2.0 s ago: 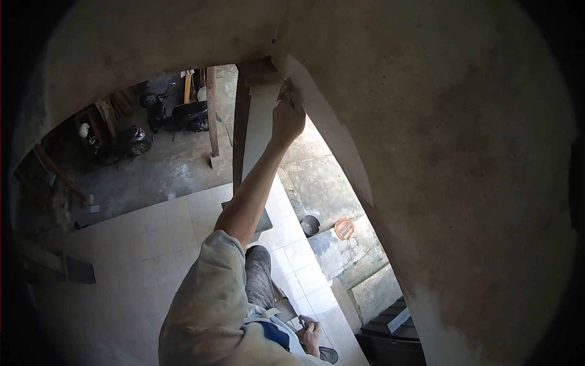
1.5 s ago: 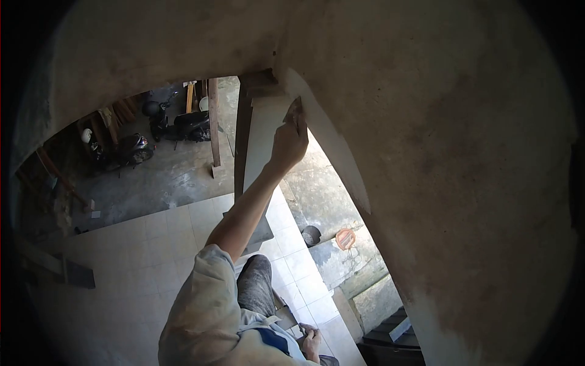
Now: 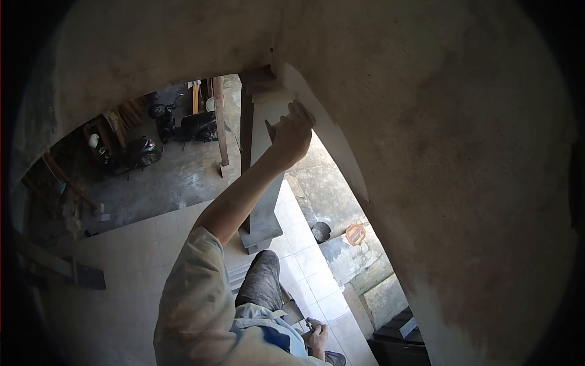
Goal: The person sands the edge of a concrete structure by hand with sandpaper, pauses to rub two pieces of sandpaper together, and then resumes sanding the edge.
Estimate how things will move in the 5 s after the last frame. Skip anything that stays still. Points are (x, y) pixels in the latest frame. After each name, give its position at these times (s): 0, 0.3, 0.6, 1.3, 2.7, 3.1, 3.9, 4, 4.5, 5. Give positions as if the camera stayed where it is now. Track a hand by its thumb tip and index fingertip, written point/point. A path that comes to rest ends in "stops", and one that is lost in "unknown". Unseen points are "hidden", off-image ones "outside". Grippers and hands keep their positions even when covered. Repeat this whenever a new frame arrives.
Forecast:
wide folded sandpaper piece: (298, 114) (297, 114) (298, 113) (290, 102) (302, 113) (310, 121) (299, 99) (297, 95) (304, 110) (294, 91)
left hand: (299, 125)/(297, 106) (299, 122)/(294, 106) (300, 125)/(295, 107) (294, 118)/(290, 106) (304, 127)/(298, 117) (310, 134)/(304, 110) (301, 114)/(293, 90) (297, 114)/(292, 89) (305, 121)/(300, 97) (295, 107)/(287, 85)

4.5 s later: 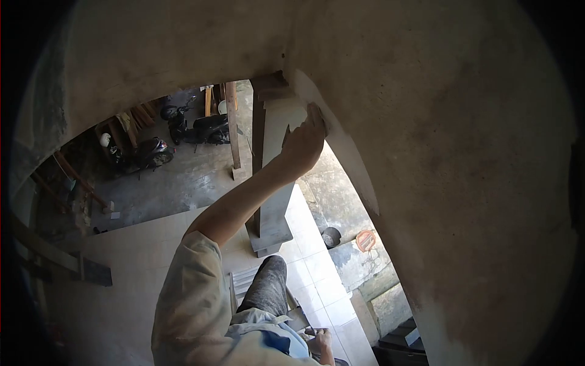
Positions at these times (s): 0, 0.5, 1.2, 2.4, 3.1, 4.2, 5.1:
wide folded sandpaper piece: (314, 117) (304, 98) (303, 97) (310, 103) (303, 94) (323, 200) (351, 306)
narrow folded sandpaper piece: (316, 331) (318, 331) (319, 331) (318, 331) (317, 332) (319, 331) (370, 309)
left hand: (315, 128)/(310, 104) (305, 114)/(298, 91) (304, 115)/(297, 94) (309, 115)/(303, 96) (302, 114)/(300, 94) (318, 218)/(324, 190) (354, 287)/(366, 301)
right hand: (320, 330)/(319, 329) (321, 330)/(320, 330) (322, 330)/(318, 331) (320, 330)/(320, 330) (320, 331)/(320, 331) (323, 331)/(320, 331) (363, 319)/(371, 311)

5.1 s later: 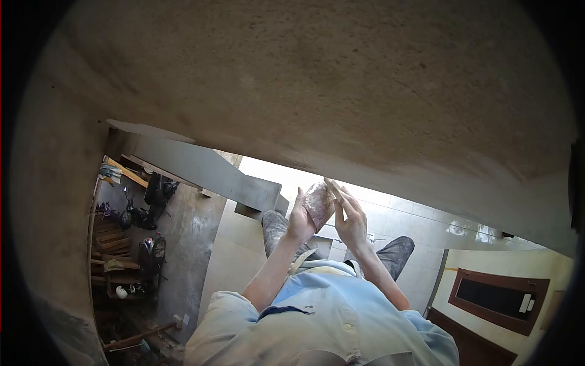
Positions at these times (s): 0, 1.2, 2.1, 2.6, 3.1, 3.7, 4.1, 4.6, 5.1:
wide folded sandpaper piece: (317, 203) (328, 210) (333, 219) (334, 221) (348, 213) (352, 227) (352, 235) stops
narrow folded sandpaper piece: (334, 190) (328, 206) (331, 202) (314, 209) (289, 196) (191, 173) (172, 147) (178, 141) (183, 146)
left hand: (299, 189)/(327, 187) (318, 197)/(334, 197) (329, 211)/(336, 210) (328, 210)/(329, 210) (295, 195)/(288, 195) (196, 171)/(190, 164) (184, 154)/(170, 143) (193, 155)/(165, 138) (196, 153)/(174, 138)
right hand: (337, 204)/(336, 191) (333, 218)/(329, 209) (342, 209)/(344, 199) (349, 213)/(343, 216) (366, 215)/(363, 213) (367, 223)/(366, 224) (365, 229)/(364, 229) (363, 229)/(363, 229) (360, 229)/(359, 230)

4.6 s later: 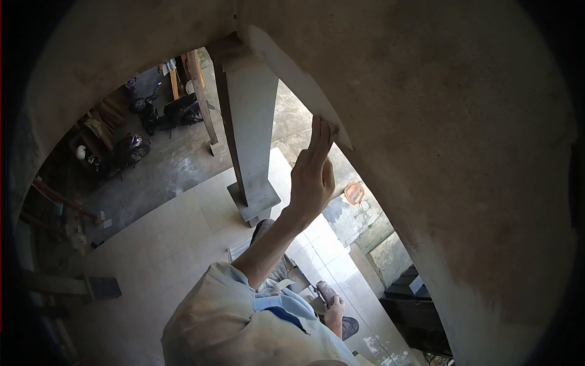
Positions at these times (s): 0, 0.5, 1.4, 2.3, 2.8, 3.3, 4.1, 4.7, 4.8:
narrow folded sandpaper piece: (330, 131) (331, 140) (317, 112) (337, 142) (346, 160) (343, 143) (337, 144) (320, 138) (315, 133)
left hand: (323, 151)/(328, 119) (335, 156)/(329, 125) (322, 118)/(316, 103) (339, 150)/(330, 131) (348, 166)/(342, 146) (347, 151)/(343, 133) (342, 155)/(341, 145) (325, 141)/(329, 137) (321, 135)/(325, 145)

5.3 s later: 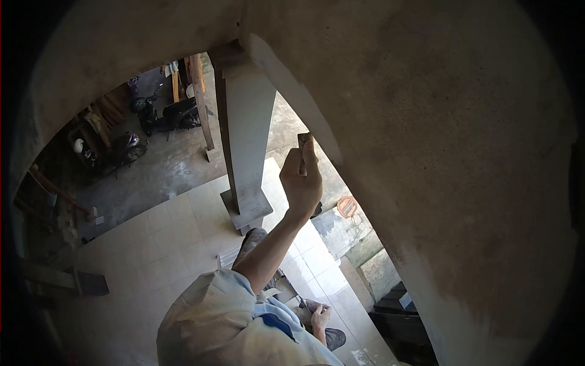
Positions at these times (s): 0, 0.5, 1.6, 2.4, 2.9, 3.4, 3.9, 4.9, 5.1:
narrow folded sandpaper piece: (303, 145) (288, 118) (304, 132) (303, 141) (303, 137) (322, 163) (307, 138) (320, 151) (340, 184)
left hand: (307, 143)/(312, 163) (295, 119)/(296, 139) (313, 134)/(309, 156) (312, 144)/(309, 166) (311, 142)/(313, 135) (328, 170)/(328, 156) (316, 144)/(318, 157) (329, 156)/(324, 173) (348, 187)/(349, 184)

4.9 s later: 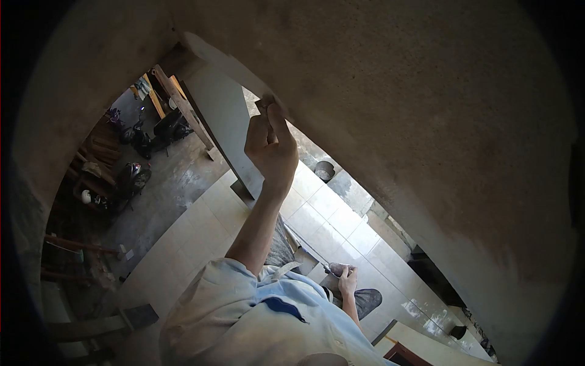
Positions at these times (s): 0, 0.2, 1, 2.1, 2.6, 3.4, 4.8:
narrow folded sandpaper piece: (265, 108) (294, 134) (270, 108) (260, 95) (283, 110) (291, 118) (262, 86)
left hand: (276, 110)/(280, 129) (302, 133)/(307, 130) (279, 114)/(283, 116) (275, 99)/(275, 95) (297, 115)/(296, 132) (303, 123)/(303, 119) (278, 91)/(280, 99)

